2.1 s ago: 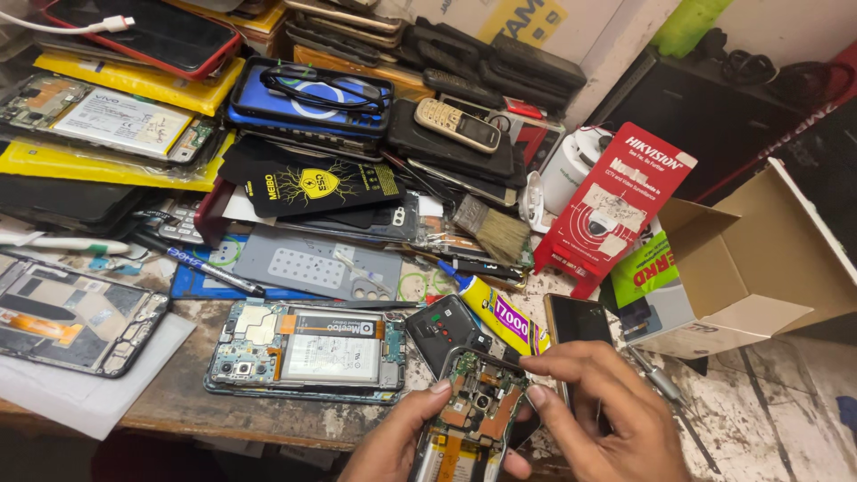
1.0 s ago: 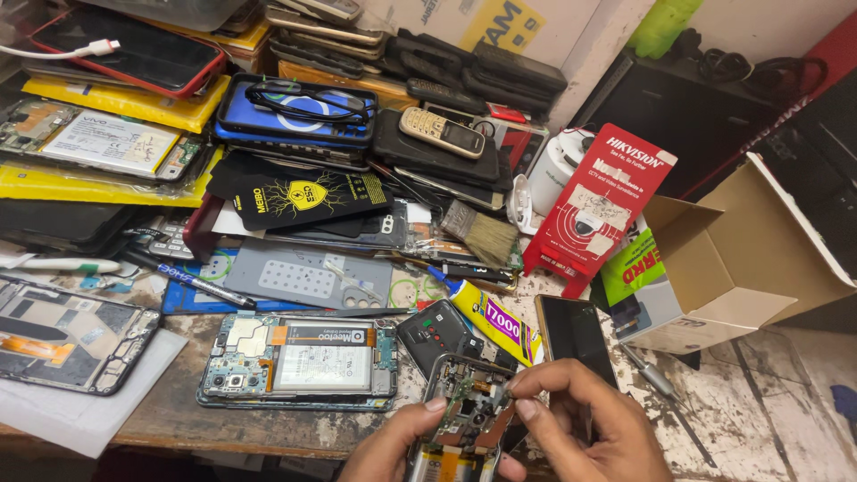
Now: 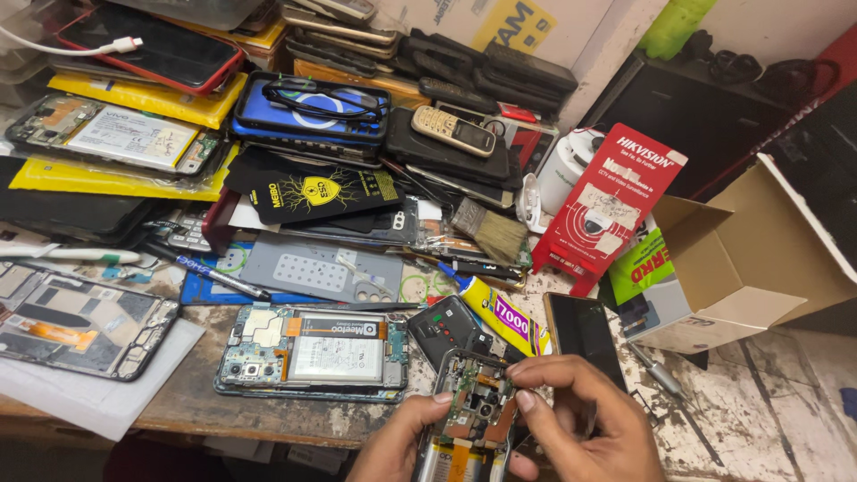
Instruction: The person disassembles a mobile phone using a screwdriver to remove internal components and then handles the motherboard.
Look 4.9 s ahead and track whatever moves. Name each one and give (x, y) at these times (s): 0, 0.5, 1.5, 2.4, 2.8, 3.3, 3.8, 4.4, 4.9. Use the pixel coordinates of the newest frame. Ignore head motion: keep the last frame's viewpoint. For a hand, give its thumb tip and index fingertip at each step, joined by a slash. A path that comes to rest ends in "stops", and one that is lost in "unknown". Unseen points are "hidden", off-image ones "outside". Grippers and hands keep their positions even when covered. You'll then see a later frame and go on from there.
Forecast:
opened smartphone with yellow-edged battery: (469, 424) (470, 423) (474, 441) (476, 451) outside outside outside outside outside
green phone motherboard with copper foil: (478, 403) (480, 399) (487, 407) (488, 426) outside outside outside outside outside
left hand: (440, 398)/(489, 387) (439, 399)/(473, 395) (448, 383)/(510, 391) (450, 429)/(474, 404) outside/(456, 446) (442, 470)/(453, 467) (448, 466)/(473, 455) outside/(474, 458) outside/(473, 459)
right hand: (529, 403)/(527, 385) (502, 439)/(526, 383) (543, 416)/(539, 388) (548, 430)/(543, 410) outside/(542, 478) outside outside outside outside

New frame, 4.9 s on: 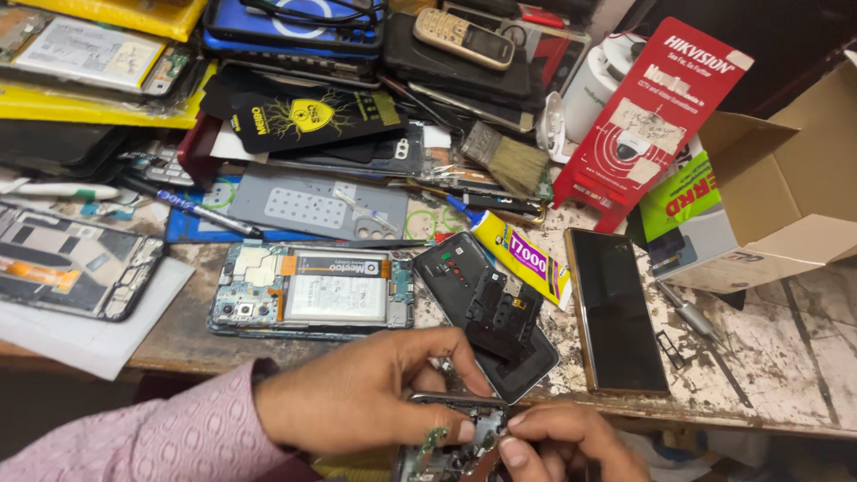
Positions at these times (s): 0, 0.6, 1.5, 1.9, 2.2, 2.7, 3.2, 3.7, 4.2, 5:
opened smartphone with yellow-edged battery: (453, 449) (432, 478) (410, 479) (414, 460) (408, 458) (400, 479) (407, 470) (406, 465) (412, 460) (411, 470)
green phone motherboard with copper foil: (459, 453) (440, 463) (414, 470) (420, 455) (411, 453) (407, 453) (415, 445) (411, 438) (423, 434) (416, 444)
left hand: (465, 438)/(480, 406) (442, 458)/(468, 445) (436, 462)/(444, 452) (389, 458)/(443, 432) (380, 451)/(432, 429) (374, 412)/(418, 423) (375, 407)/(417, 424) (374, 405)/(421, 409) (374, 422)/(424, 413) (380, 413)/(424, 413)
right hand: (510, 436)/(528, 429) (513, 448)/(525, 438) (472, 437)/(484, 424) (486, 425)/(491, 418) (478, 421)/(482, 417) (476, 419)/(474, 406) (480, 416)/(484, 399) (476, 413)/(483, 397) (496, 416)/(503, 402) (482, 420)/(480, 405)

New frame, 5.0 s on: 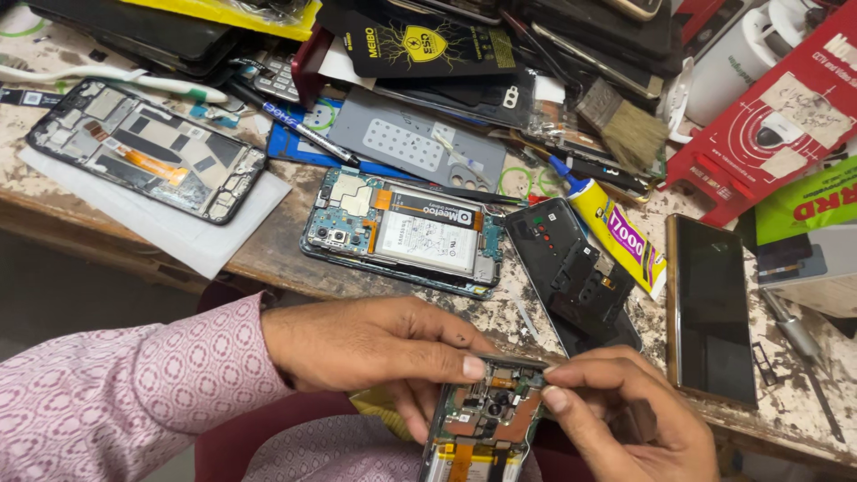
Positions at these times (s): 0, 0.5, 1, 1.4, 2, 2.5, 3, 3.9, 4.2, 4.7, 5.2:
opened smartphone with yellow-edged battery: (485, 428) (482, 423) (478, 419) (478, 418) (478, 419) (473, 418) (469, 415) (474, 418) (476, 427) (473, 418) (474, 417)
green phone motherboard with copper foil: (493, 404) (488, 400) (484, 391) (483, 389) (484, 392) (479, 390) (476, 383) (486, 385) (484, 396) (480, 389) (480, 387)
left hand: (474, 366)/(508, 375) (467, 362)/(504, 366) (465, 387)/(502, 352) (459, 389)/(496, 348) (455, 393)/(491, 344) (450, 389)/(481, 340) (448, 378)/(478, 339) (460, 374)/(490, 330) (457, 394)/(487, 343) (452, 382)/(483, 336) (452, 377)/(477, 339)
right hand: (560, 395)/(561, 379) (544, 384)/(558, 367) (539, 370)/(532, 341) (530, 387)/(533, 343) (529, 386)/(545, 359) (524, 400)/(538, 375) (512, 425)/(537, 360) (528, 409)/(543, 342) (517, 414)/(530, 355) (519, 410)/(545, 366) (519, 396)/(540, 359)

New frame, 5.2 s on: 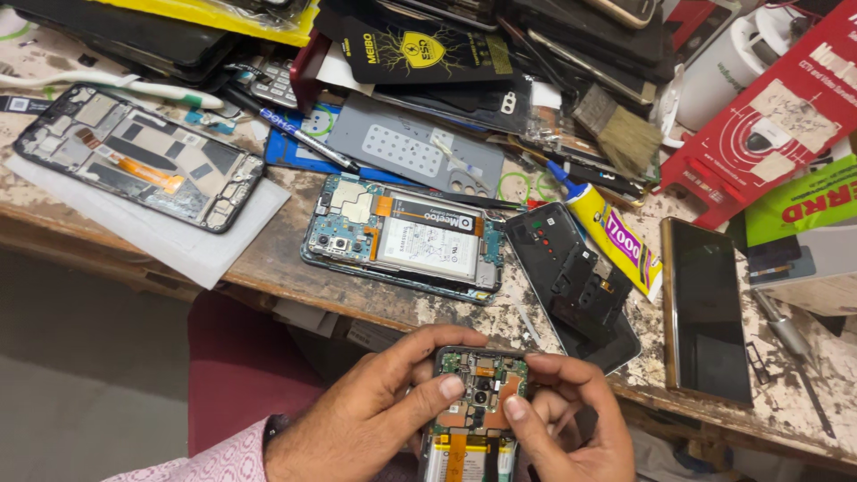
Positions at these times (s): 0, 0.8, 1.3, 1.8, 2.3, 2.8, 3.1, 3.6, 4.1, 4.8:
green phone motherboard with copper foil: (479, 392) (485, 405) (489, 408) (491, 405) (492, 404) (490, 400) (490, 400) (489, 404) stops
left hand: (452, 384)/(476, 344) (458, 397)/(491, 349) (454, 408)/(491, 351) (442, 404)/(488, 354) (430, 409)/(486, 353) (436, 398)/(484, 353) (445, 386)/(486, 355) (452, 393)/(491, 355) (451, 383)/(488, 360) (448, 375)/(479, 360)
right hand: (516, 399)/(537, 362) (534, 392)/(542, 372) (540, 395)/(546, 377) (548, 395)/(558, 374) (559, 397)/(570, 380) (556, 391)/(561, 371) (557, 391)/(560, 369) (549, 391)/(548, 375) (547, 389)/(550, 372) (542, 386)/(546, 370)

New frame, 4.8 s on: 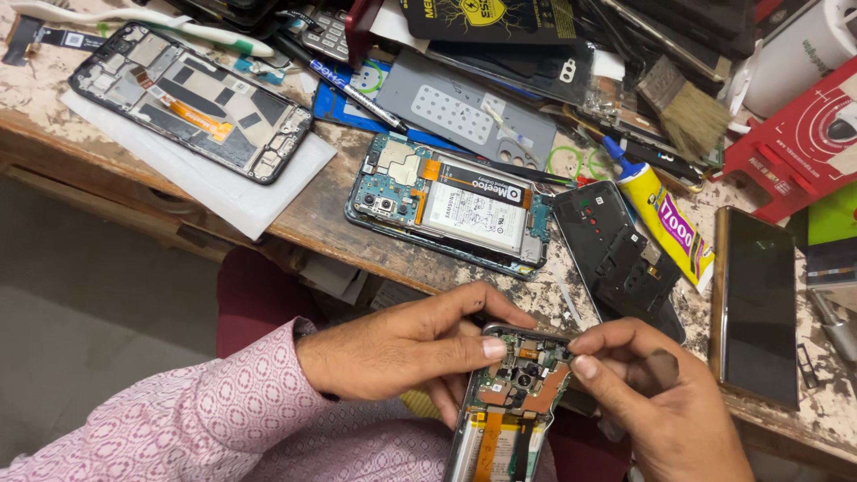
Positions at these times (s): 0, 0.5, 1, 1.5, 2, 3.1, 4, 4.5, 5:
opened smartphone with yellow-edged battery: (510, 406) (509, 400) (503, 385) (512, 374) (513, 380) (504, 401) (501, 386) (507, 387) (501, 390)
left hand: (494, 343)/(523, 331) (490, 339)/(518, 330) (475, 339)/(515, 324) (485, 337)/(527, 328) (487, 321)/(528, 324) (490, 324)/(524, 330) (488, 332)/(519, 327) (491, 362)/(525, 316) (485, 382)/(516, 315)
right hand: (581, 365)/(586, 349) (581, 361)/(577, 340) (571, 360)/(581, 339) (573, 358)/(583, 349) (581, 370)/(587, 357) (583, 377)/(580, 358) (554, 379)/(565, 334) (555, 366)/(552, 336) (538, 400)/(557, 335)

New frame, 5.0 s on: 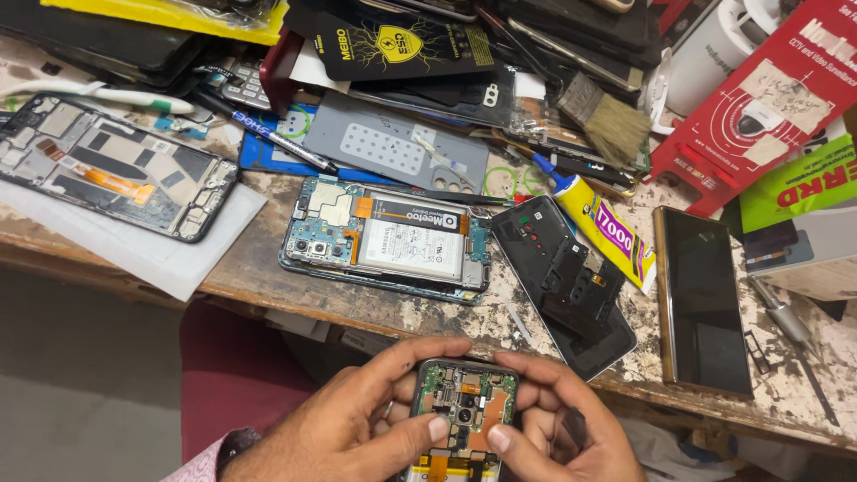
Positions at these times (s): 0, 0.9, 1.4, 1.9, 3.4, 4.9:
opened smartphone with yellow-edged battery: (461, 428) (452, 399) (424, 353) (428, 353) (416, 377) (440, 378)
green phone motherboard with copper foil: (465, 412) (453, 397) (426, 357) (428, 353) (420, 371) (444, 373)
black tweezers: (457, 198) (457, 198) (457, 198) (457, 198) (438, 182) (603, 277)
left hand: (437, 428)/(465, 349) (428, 408)/(441, 340) (400, 352)/(419, 312) (399, 364)/(411, 293) (387, 388)/(417, 311) (418, 384)/(445, 315)
right hand: (503, 431)/(515, 360) (534, 436)/(552, 398) (825, 326)/(823, 299) (705, 296)/(744, 277) (490, 192)/(470, 166) (558, 332)/(567, 285)

